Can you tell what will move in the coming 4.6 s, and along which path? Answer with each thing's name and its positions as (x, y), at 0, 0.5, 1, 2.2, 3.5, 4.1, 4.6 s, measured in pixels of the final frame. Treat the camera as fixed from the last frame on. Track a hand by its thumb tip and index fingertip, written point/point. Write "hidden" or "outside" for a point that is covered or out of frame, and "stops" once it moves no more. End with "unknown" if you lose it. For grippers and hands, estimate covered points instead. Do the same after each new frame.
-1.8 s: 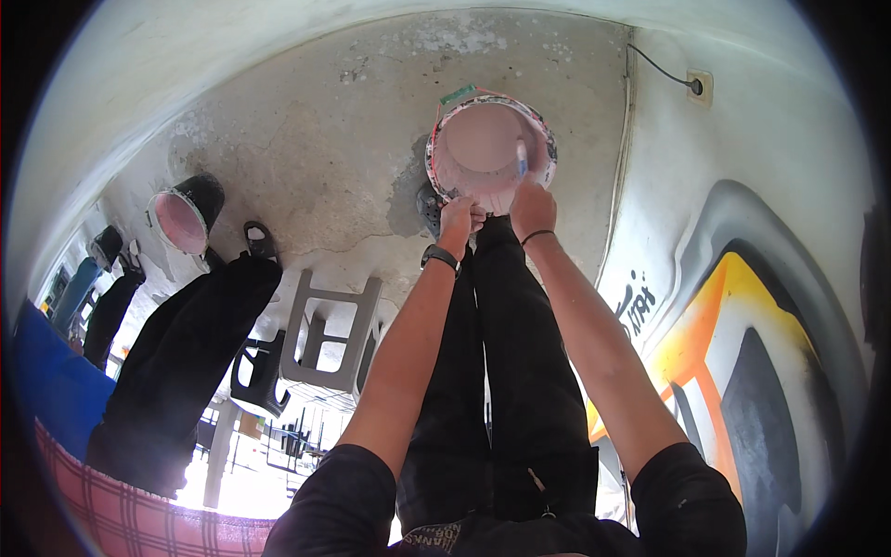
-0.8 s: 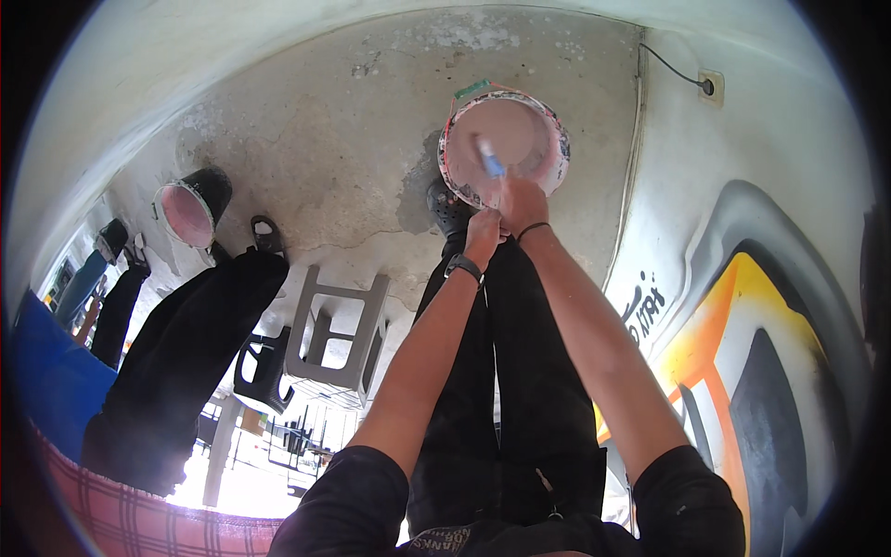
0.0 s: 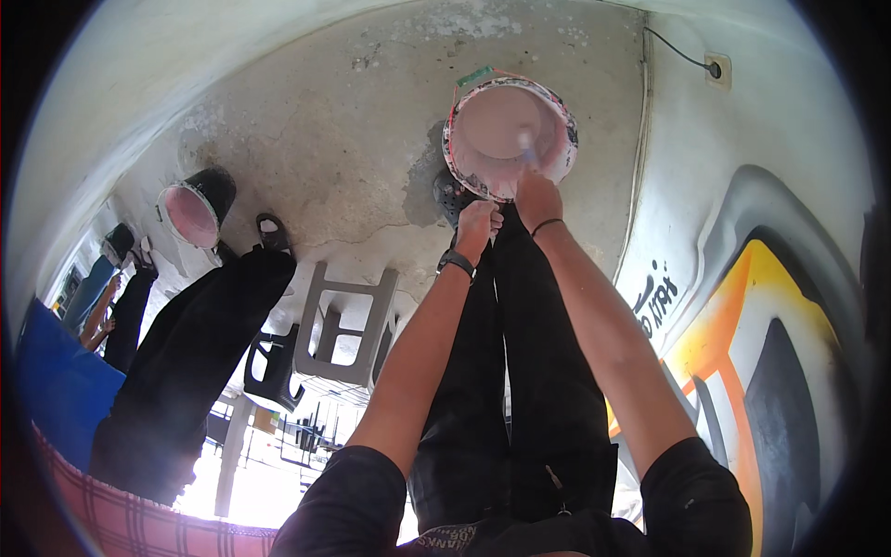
wide paintbrush with blue handle: (528, 150) (497, 162) (534, 130) (516, 156) (520, 150) (523, 153) (539, 157)
right hand: (525, 175)/(532, 174) (529, 183)/(527, 170) (541, 160)/(540, 152) (530, 163)/(538, 160) (533, 156)/(542, 161) (538, 164)/(544, 164) (555, 170)/(563, 172)

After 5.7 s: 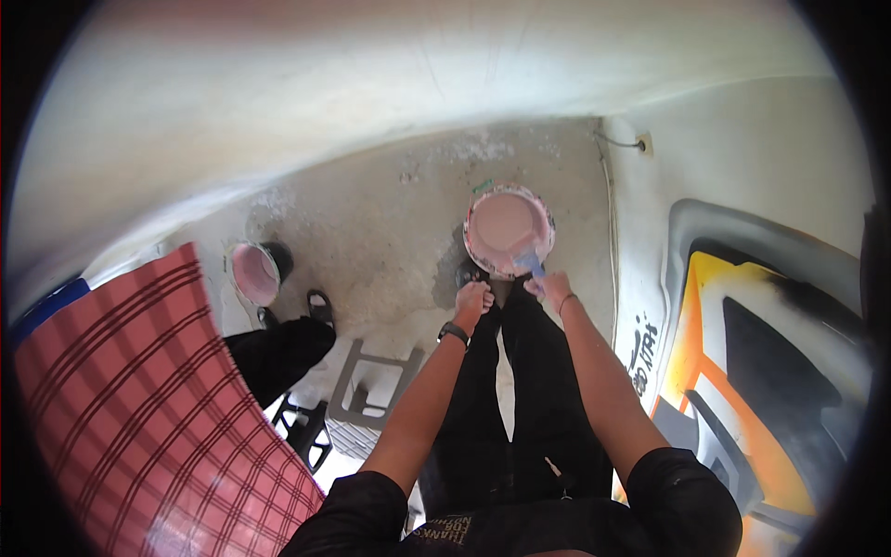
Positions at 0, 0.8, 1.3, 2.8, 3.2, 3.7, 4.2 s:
wide paintbrush with blue handle: (530, 262) (690, 210) hidden hidden hidden hidden hidden
left hand: (480, 283)/(484, 289) (495, 276)/(507, 282) (508, 293)/(528, 294) unknown
right hand: (528, 272)/(530, 276) (691, 303)/(695, 253) unknown

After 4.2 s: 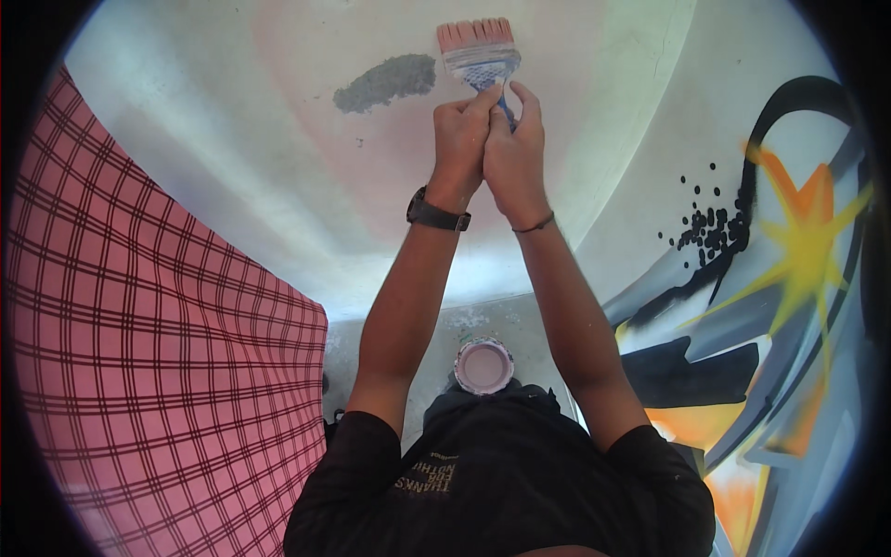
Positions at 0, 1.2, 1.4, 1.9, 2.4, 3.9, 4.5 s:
wide paintbrush with blue handle: (484, 70) (505, 109) (496, 50) (496, 63) (498, 67) (566, 162) (550, 214)
left hand: (497, 89)/(506, 115) (516, 115)/(517, 143) (492, 38)/(505, 54) (506, 81)/(518, 103) (509, 88)/(523, 109) (514, 201)/(528, 215) (551, 233)/(558, 246)
right hand: (498, 106)/(504, 89) (518, 130)/(512, 113) (508, 44)/(497, 40) (517, 100)/(511, 83) (522, 104)/(514, 87) (565, 194)/(566, 184) (539, 244)/(548, 234)

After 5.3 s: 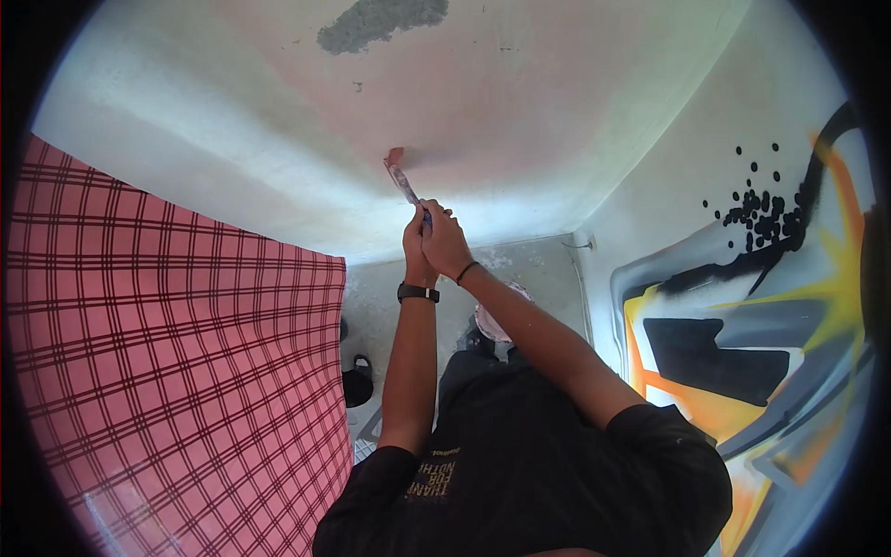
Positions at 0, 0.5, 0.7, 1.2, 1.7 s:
wide paintbrush with blue handle: (405, 185) (550, 159) (580, 160) (413, 176) (489, 168)
left hand: (420, 207)/(436, 205) (558, 182)/(569, 192) (579, 188)/(585, 201) (417, 203)/(432, 204) (503, 192)/(513, 194)
right hand: (429, 220)/(427, 204) (556, 198)/(561, 184) (563, 198)/(574, 187) (417, 217)/(423, 205) (499, 206)/(503, 193)

